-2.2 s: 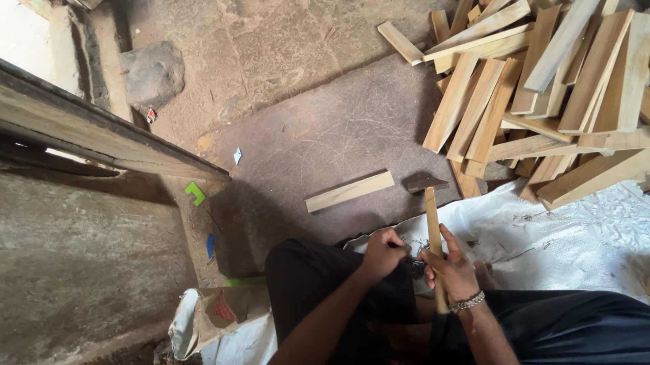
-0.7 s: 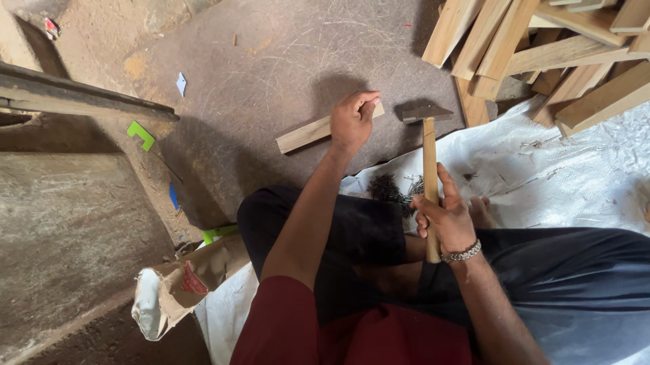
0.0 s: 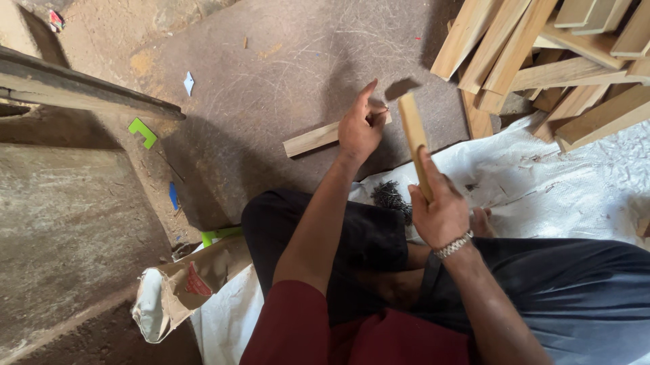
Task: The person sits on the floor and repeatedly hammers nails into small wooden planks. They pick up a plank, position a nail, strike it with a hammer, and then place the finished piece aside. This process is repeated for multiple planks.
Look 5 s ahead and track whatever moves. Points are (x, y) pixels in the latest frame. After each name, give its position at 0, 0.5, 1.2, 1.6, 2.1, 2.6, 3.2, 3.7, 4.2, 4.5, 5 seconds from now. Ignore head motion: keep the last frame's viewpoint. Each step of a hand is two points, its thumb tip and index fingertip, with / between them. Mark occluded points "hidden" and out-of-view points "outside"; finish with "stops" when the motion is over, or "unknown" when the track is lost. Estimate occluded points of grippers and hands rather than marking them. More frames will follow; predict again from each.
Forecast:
wooden-handled hammer: (416, 140) (407, 142) (420, 144) (439, 178) (444, 182) (446, 182) (436, 161) (426, 169) (441, 174) stops
pale wooden plank: (335, 133) (335, 133) (335, 133) (334, 137) (303, 138) (338, 145) (333, 132) stops
left hand: (384, 115)/(373, 80) (381, 118)/(368, 80) (375, 122)/(366, 86) (377, 125)/(371, 98) (269, 116)/(244, 112) (352, 156)/(350, 137) (402, 217)/(401, 201) (405, 214)/(406, 212) (407, 208)/(412, 201) (405, 205)/(409, 195) (380, 112)/(382, 104)
right hand: (409, 187)/(425, 147) (408, 190)/(414, 149) (410, 193)/(429, 157) (420, 214)/(449, 178) (425, 215)/(454, 179) (426, 214)/(456, 179) (419, 203)/(449, 166) (417, 207)/(441, 166) (429, 210)/(451, 174) stops

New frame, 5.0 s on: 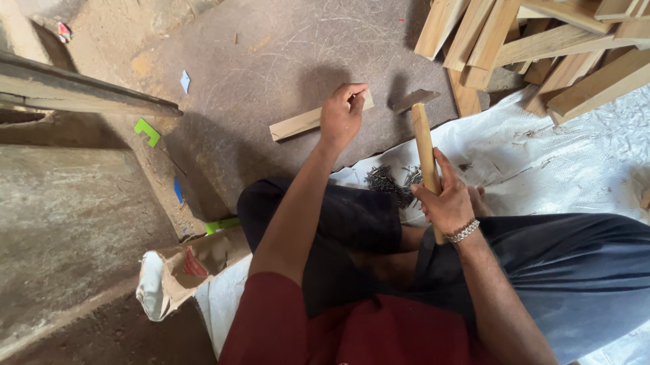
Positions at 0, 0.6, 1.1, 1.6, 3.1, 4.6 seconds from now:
wooden-handled hammer: (425, 149) (422, 150) (388, 116) (390, 117) (410, 160) (412, 138)
orange-brown wooden plank: (604, 86) (604, 86) (604, 86) (604, 86) (604, 86) outside
left hand: (364, 94)/(365, 86) (364, 96)/(366, 87) (363, 99)/(349, 70) (364, 103)/(346, 68) (356, 115)/(345, 88) (579, 110)/(570, 74)
right hand: (413, 189)/(438, 151) (408, 190)/(435, 152) (386, 168)/(399, 125) (388, 167)/(398, 129) (397, 190)/(416, 158) (387, 202)/(389, 179)

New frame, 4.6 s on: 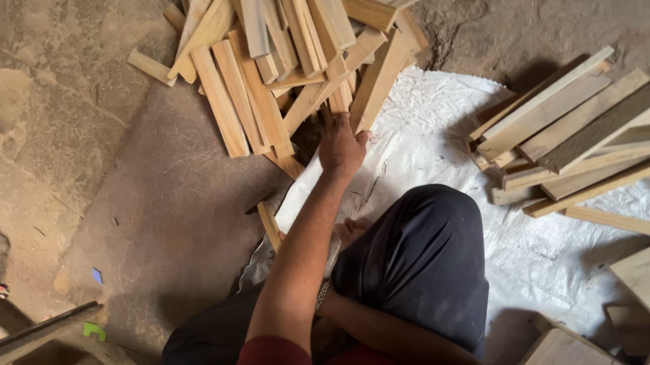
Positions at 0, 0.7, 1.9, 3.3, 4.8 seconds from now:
wooden-handled hammer: (270, 227) (282, 245) (251, 254) (281, 257) (283, 245)
orange-brown wooden plank: (376, 81) (253, 213) (191, 278) stops
left hand: (370, 133)/(346, 114) (229, 255)/(241, 253) (298, 278)/(296, 276) (215, 234)/(213, 230) (225, 233)/(223, 229)
right hand: (276, 292)/(274, 268) (279, 280)/(288, 240) (271, 291)/(256, 253) (282, 285)/(290, 247) (283, 262)/(291, 230)

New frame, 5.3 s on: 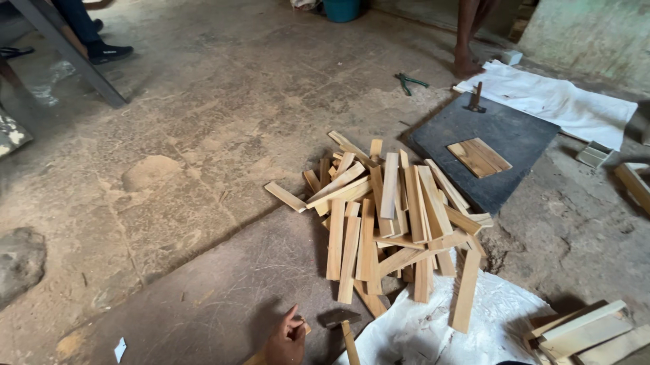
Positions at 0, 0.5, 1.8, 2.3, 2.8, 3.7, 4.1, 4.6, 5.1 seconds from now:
wooden-handled hammer: (348, 346) (348, 340) (354, 336) (344, 341) (317, 327) (316, 319) (317, 336) (346, 348) (342, 349)
orange-brown wooden plank: (266, 354) (266, 354) (266, 354) (266, 354) (266, 354) (266, 354) (266, 354) (254, 346) (269, 318)
left hand: (301, 327)/(293, 306) (302, 325)/(290, 303) (303, 318)/(286, 294) (300, 318)/(281, 296) (298, 320)/(279, 294) (298, 319)/(275, 293) (291, 326)/(271, 298) (290, 319)/(282, 308) (238, 329)/(226, 327)

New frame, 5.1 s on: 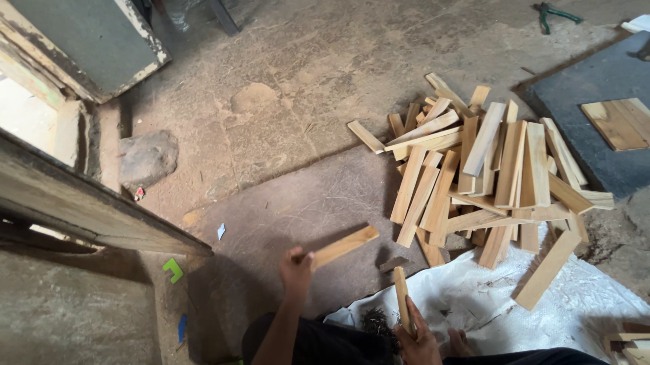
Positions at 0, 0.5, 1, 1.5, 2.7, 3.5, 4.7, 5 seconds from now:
wooden-handled hammer: (402, 297) (398, 291) (399, 270) (381, 275) (407, 304) (399, 287) (405, 260) (385, 275)
orange-brown wooden plank: (338, 248) (330, 260) stops
left hand: (311, 249)/(302, 245) (387, 324)/(383, 320) (404, 337)/(399, 334) (395, 338)/(395, 334) (363, 249)/(365, 245) (366, 255)/(366, 245) (360, 258)/(345, 231) (359, 261)/(346, 233)
right hand: (394, 326)/(408, 298) (395, 324)/(406, 294) (397, 308)/(405, 276) (383, 308)/(391, 273) (398, 325)/(414, 298) (393, 318)/(405, 285) (393, 291)/(409, 269) (385, 309)/(393, 277)

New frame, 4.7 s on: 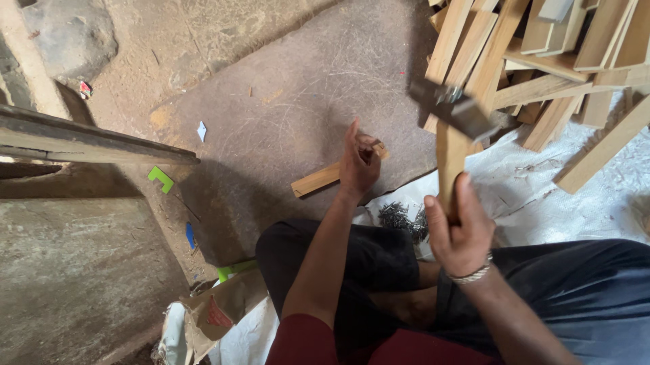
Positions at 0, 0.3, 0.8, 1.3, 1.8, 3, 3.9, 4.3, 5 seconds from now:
wooden-handled hammer: (451, 162) (413, 173) (436, 207) (432, 170) (411, 184) (422, 206) (407, 177) (429, 207) (424, 209)
orange-brown wooden plank: (338, 170) (338, 170) (354, 157) outside outside hidden hidden hidden hidden
light tan wooden plank: (607, 143) (607, 143) (607, 143) (607, 143) (605, 126) (339, 150) (325, 168) stops
left hand: (377, 150)/(356, 118) (375, 153)/(358, 120) (345, 165)/(344, 146) outside (587, 171)/(575, 142) (325, 165)/(322, 153) (406, 228)/(406, 224) (383, 193)/(380, 199) (362, 136)/(361, 131)
right hand: (431, 201)/(458, 176) (411, 211)/(423, 176) (425, 224)/(442, 201) (409, 216)/(416, 198) (398, 225)/(398, 213) (411, 233)/(433, 200) (401, 209)/(415, 166) (419, 233)/(438, 199) (424, 228)/(425, 201)

